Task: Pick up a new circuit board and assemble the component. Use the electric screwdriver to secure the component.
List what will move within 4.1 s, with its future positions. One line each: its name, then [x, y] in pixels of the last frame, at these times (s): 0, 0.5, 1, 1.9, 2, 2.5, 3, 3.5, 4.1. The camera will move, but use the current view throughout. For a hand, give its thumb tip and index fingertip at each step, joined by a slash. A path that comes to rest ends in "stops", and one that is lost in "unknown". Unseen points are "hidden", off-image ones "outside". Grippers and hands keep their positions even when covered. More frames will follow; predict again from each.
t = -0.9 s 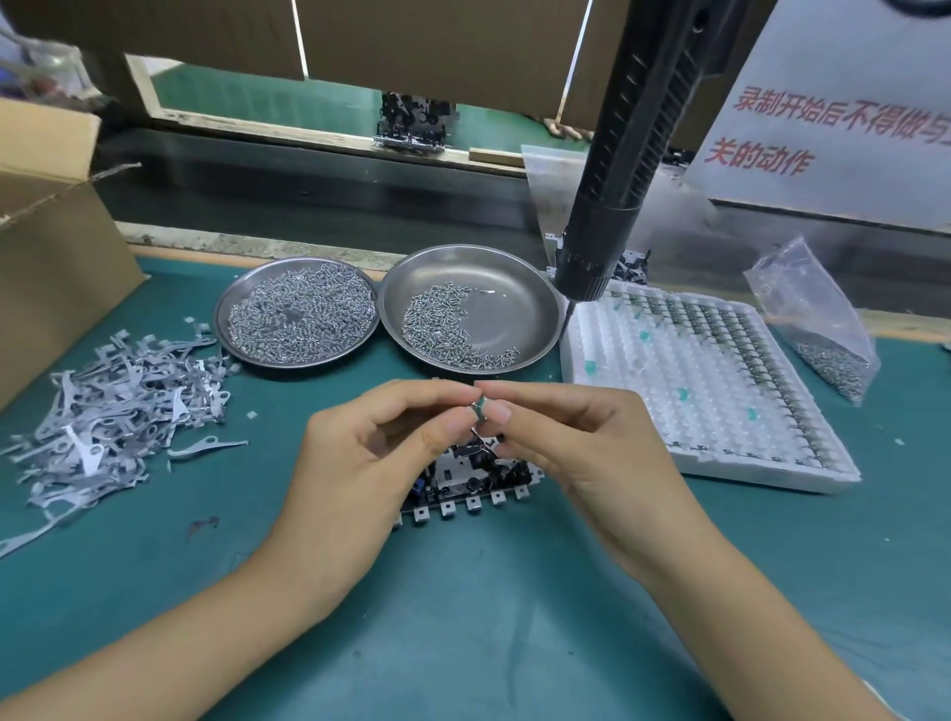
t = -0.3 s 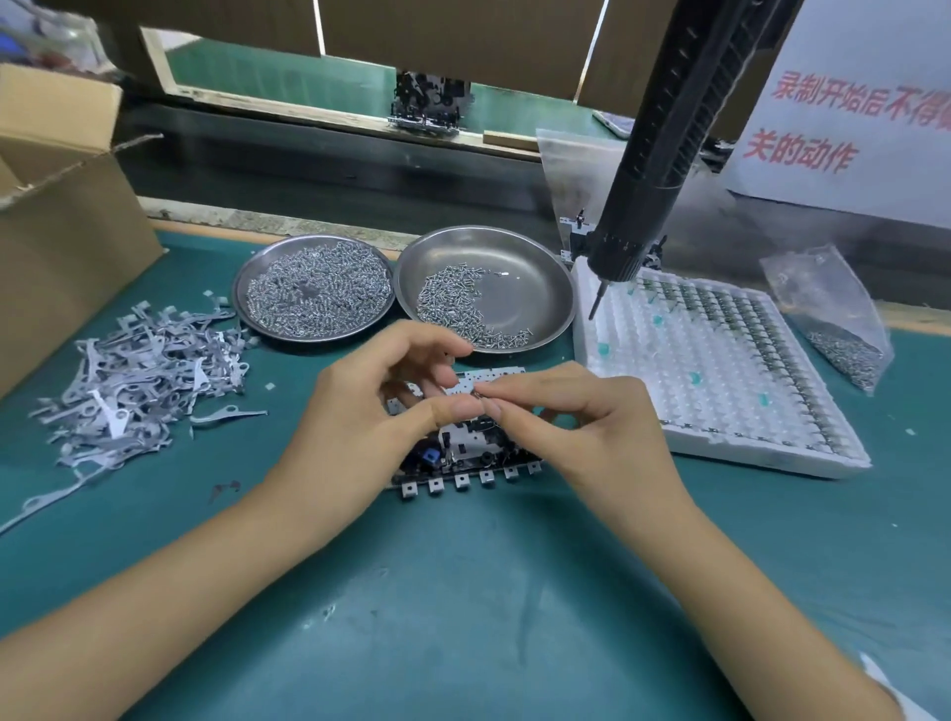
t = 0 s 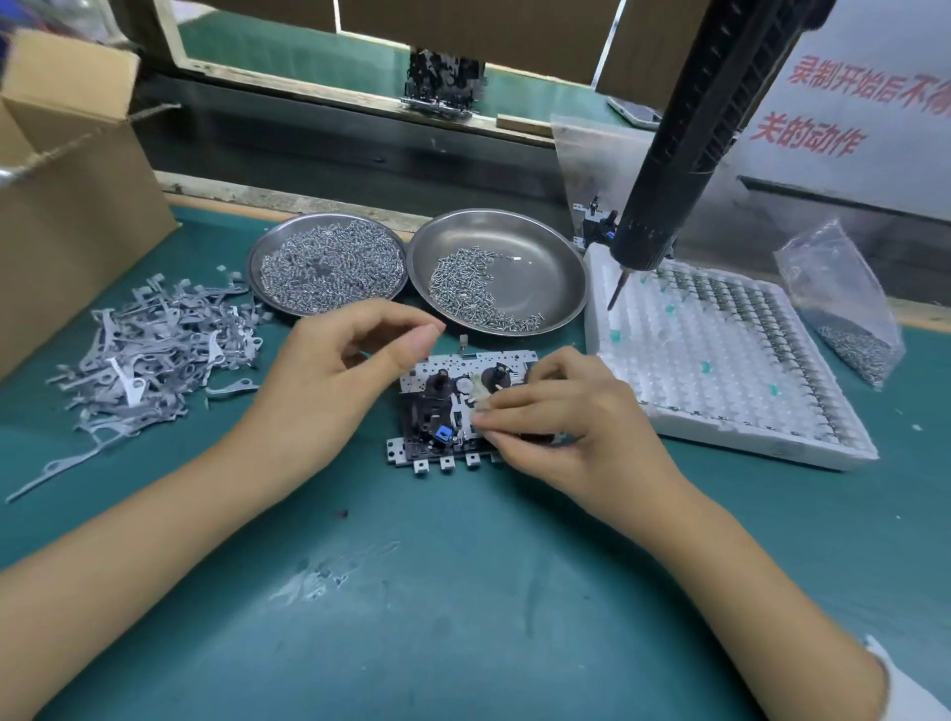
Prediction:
black electric screwdriver: [695, 131] [695, 131] [695, 131] [616, 165] [605, 174] [606, 187] [602, 195] [605, 192] [631, 189]
left hand: [439, 338]/[453, 329] [461, 388]/[468, 390] [484, 445]/[488, 401] [489, 442]/[493, 414] [490, 445]/[491, 418] [490, 443]/[491, 418] [488, 444]/[492, 417] [490, 444]/[489, 417] [499, 448]/[497, 399]
right hand: [485, 431]/[473, 413] [481, 441]/[471, 432] [487, 445]/[471, 423] [563, 112]/[574, 144] [556, 136]/[563, 163] [558, 150]/[566, 166] [544, 160]/[561, 189] [536, 168]/[559, 182] [578, 180]/[600, 164]

